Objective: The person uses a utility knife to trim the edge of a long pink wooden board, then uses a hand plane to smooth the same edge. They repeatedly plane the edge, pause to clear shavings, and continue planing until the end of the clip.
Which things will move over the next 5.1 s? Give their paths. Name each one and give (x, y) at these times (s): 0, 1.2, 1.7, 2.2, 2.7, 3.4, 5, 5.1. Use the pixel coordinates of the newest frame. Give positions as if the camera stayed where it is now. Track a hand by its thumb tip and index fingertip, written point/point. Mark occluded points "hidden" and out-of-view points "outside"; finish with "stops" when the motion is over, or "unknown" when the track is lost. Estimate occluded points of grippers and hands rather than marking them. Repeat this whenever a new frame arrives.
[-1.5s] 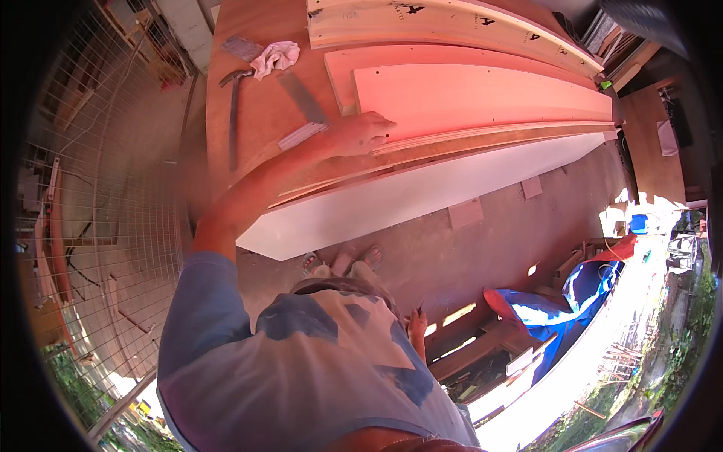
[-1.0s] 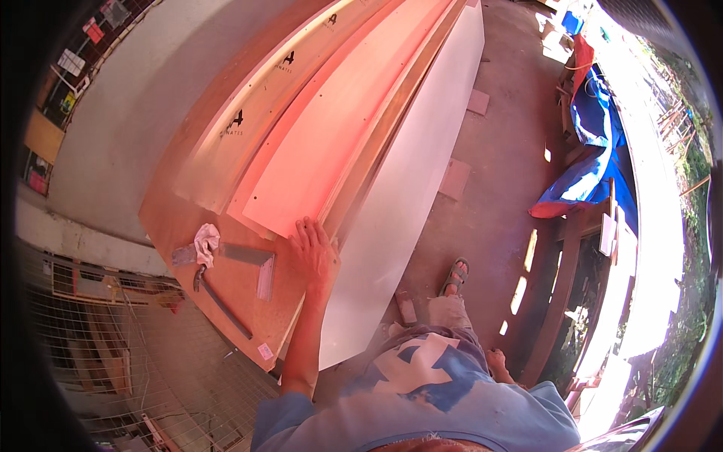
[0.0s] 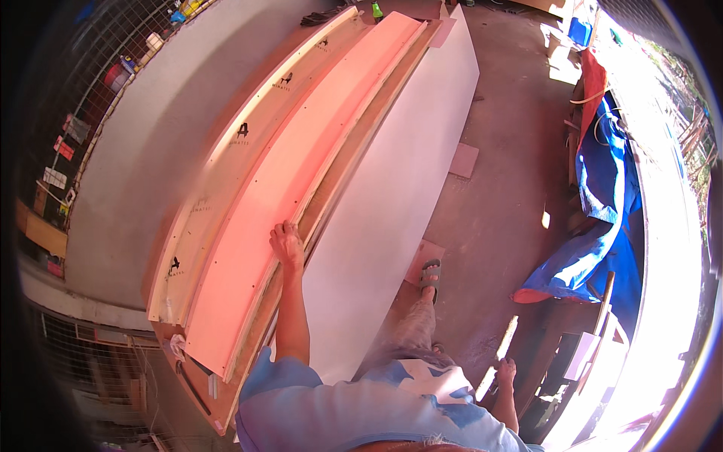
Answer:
black utility knife: (498, 364) (541, 179) (492, 68) (449, 45) (434, 44) (448, 57) (389, 25) (385, 28)
long pink wooden board: (277, 181) (277, 181) (277, 181) (393, 32) (394, 37) (396, 31) (396, 38) (396, 38)
left hand: (299, 228)/(286, 221) (402, 62)/(397, 57) (423, 41)/(419, 36) (416, 38)/(412, 40) (409, 42)/(408, 45) (410, 36)/(405, 37) (433, 47)/(420, 40) (432, 47)/(418, 40)
right hand: (504, 358)/(501, 361) (537, 181)/(539, 186) (488, 63)/(487, 68) (452, 46)/(449, 44) (439, 46)/(435, 44) (449, 57)/(446, 55) (383, 25)/(384, 27) (381, 29)/(381, 30)

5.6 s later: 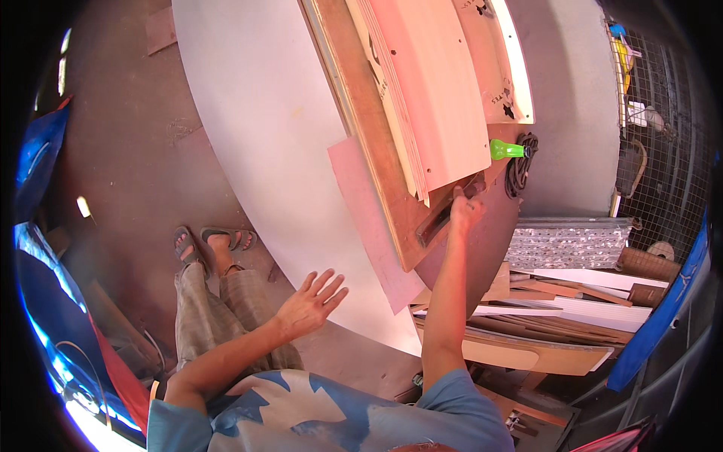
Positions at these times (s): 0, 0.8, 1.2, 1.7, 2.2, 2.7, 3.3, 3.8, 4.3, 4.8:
dark wooden hand plane: (447, 214) (476, 249) (484, 110) outside (394, 17) (409, 45) (420, 85) (435, 126) (422, 39) outside
left hand: (328, 307)/(347, 288) (336, 18)/outside (334, 73)/(374, 50) outside outside (392, 4)/(372, 10) (405, 36)/(384, 39) (421, 73)/(403, 73) (397, 0)/(382, 6) outside
right hand: (459, 190)/(473, 195) (459, 276)/(458, 275) (434, 206)/(464, 180) (375, 94)/(408, 56) (379, 104)/(408, 60) (389, 132)/(419, 88) (398, 166)/(428, 123) (406, 198)/(436, 158) (389, 126)/(421, 92) (372, 76)/(403, 43)

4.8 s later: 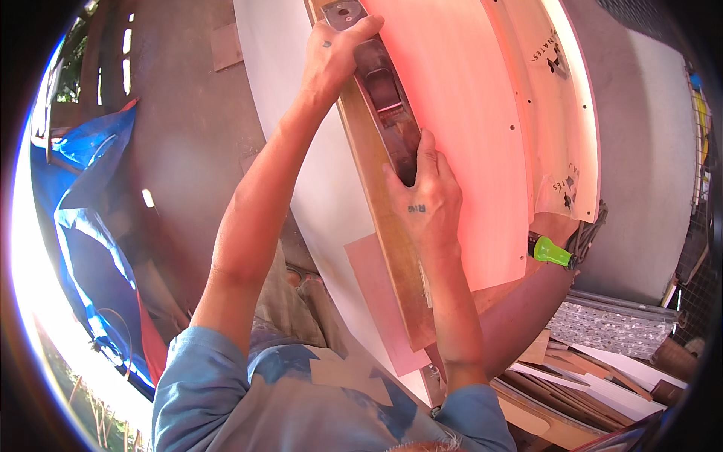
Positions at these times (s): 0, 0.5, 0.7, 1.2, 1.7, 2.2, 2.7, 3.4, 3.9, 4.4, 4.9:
dark wooden hand plane: (382, 90) (389, 121) (396, 145) (410, 206) (423, 257) (429, 286) (412, 338) (312, 433) (48, 239) hidden hidden
left hand: (377, 20)/(376, 34) (390, 48)/(383, 60) (403, 72)/(392, 81) (421, 140)/(406, 139) (442, 214)/(426, 195) (448, 257)/(422, 228) (393, 298)/(389, 274) (281, 430)/(270, 409) (75, 301)/(43, 220) unknown
right hand: (393, 166)/(430, 128) (398, 201)/(437, 164) (402, 222)/(440, 186) (413, 268)/(451, 241) (422, 305)/(456, 286) (425, 328)/(456, 314) (430, 372)/(452, 363) (408, 417)/(361, 451) unknown

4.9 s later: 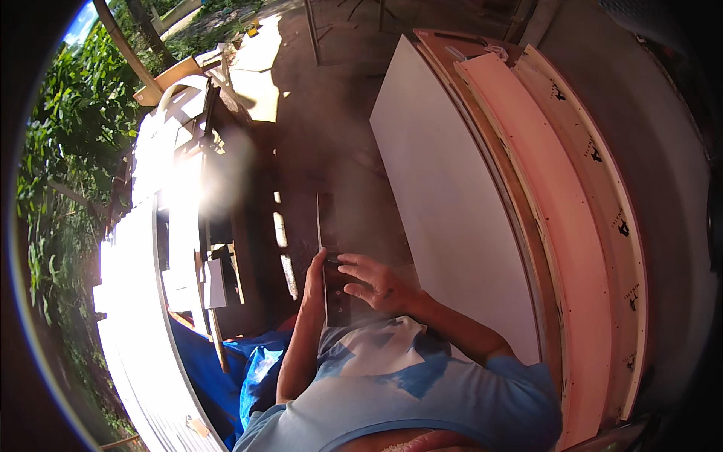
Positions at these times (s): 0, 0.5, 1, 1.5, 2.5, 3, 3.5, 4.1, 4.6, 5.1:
dark wooden hand plane: (329, 258) (319, 99) (359, 31) (381, 2) (409, 0) stops
metal claw hammer: hidden hidden (459, 37) (459, 37) (407, 10) (395, 14) (383, 10) stops
left hand: (321, 249)/(342, 254) (309, 86)/(332, 96) (346, 28)/(365, 35) outside/(388, 6) outside/(417, 2) outside/(417, 5) stops
right hand: (347, 287)/(341, 266) (400, 130)/(403, 126) (448, 46)/(449, 48) (482, 65)/(487, 73) (394, 12)/(388, 20) (383, 18)/(388, 18) (381, 15)/(388, 12) stops

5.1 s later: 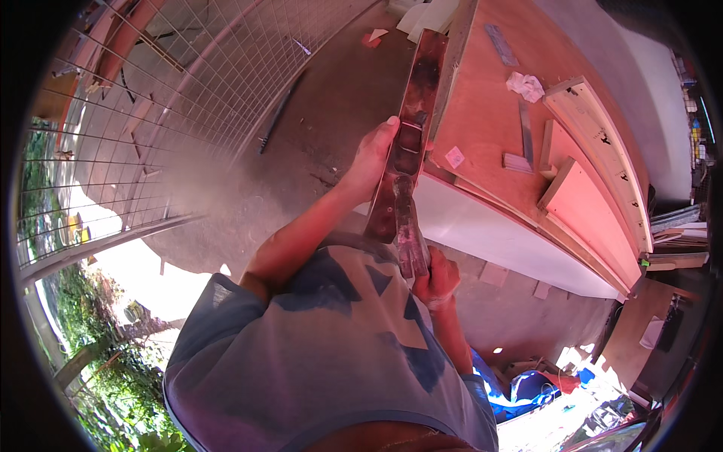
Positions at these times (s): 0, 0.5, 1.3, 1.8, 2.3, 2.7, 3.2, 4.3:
dark wooden hand plane: (408, 138) (411, 134) (424, 136) (403, 144) (524, 184) (542, 276) (548, 363) (588, 366)
metal claw hammer: (411, 235) (400, 235) (436, 201) (471, 161) (480, 144) (480, 144) (480, 144) hidden
left hand: (394, 117)/(420, 138) (397, 114)/(421, 132) (407, 120)/(426, 136) (391, 126)/(408, 136) (469, 229)/(470, 146) (517, 305)/(541, 260) (540, 373)/(554, 348) (585, 368)/(590, 361)
right hand: (410, 258)/(424, 244) (406, 255)/(421, 239) (429, 240)/(439, 228) (459, 189)/(466, 183) (459, 198)/(463, 183) (453, 315)/(473, 277) (506, 380)/(513, 363) (580, 372)/(577, 365)

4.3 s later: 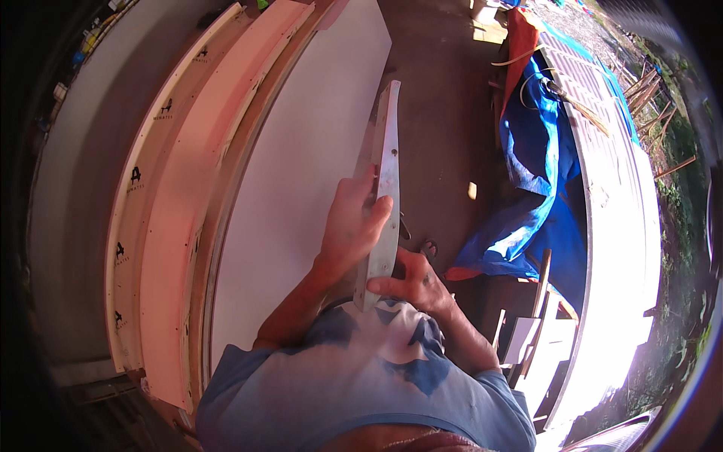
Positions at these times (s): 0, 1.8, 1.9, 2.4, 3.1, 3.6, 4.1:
dark wooden hand plane: (381, 192) (345, 21) (318, 24) (284, 39) (291, 33) (295, 29) (297, 26)
left hand: (388, 200)/(376, 171) (340, 24)/(331, 32) (310, 26)/(301, 38) (266, 44)/(270, 72) (275, 38)/(277, 52) (280, 33)/(281, 46) (282, 29)/(284, 42)
right hand: (368, 284)/(370, 258) (367, 13)/(354, 9) (337, 15)/(324, 11) (305, 25)/(288, 22) (309, 21)/(290, 20) (312, 18)/(294, 17) (314, 14)/(296, 13)

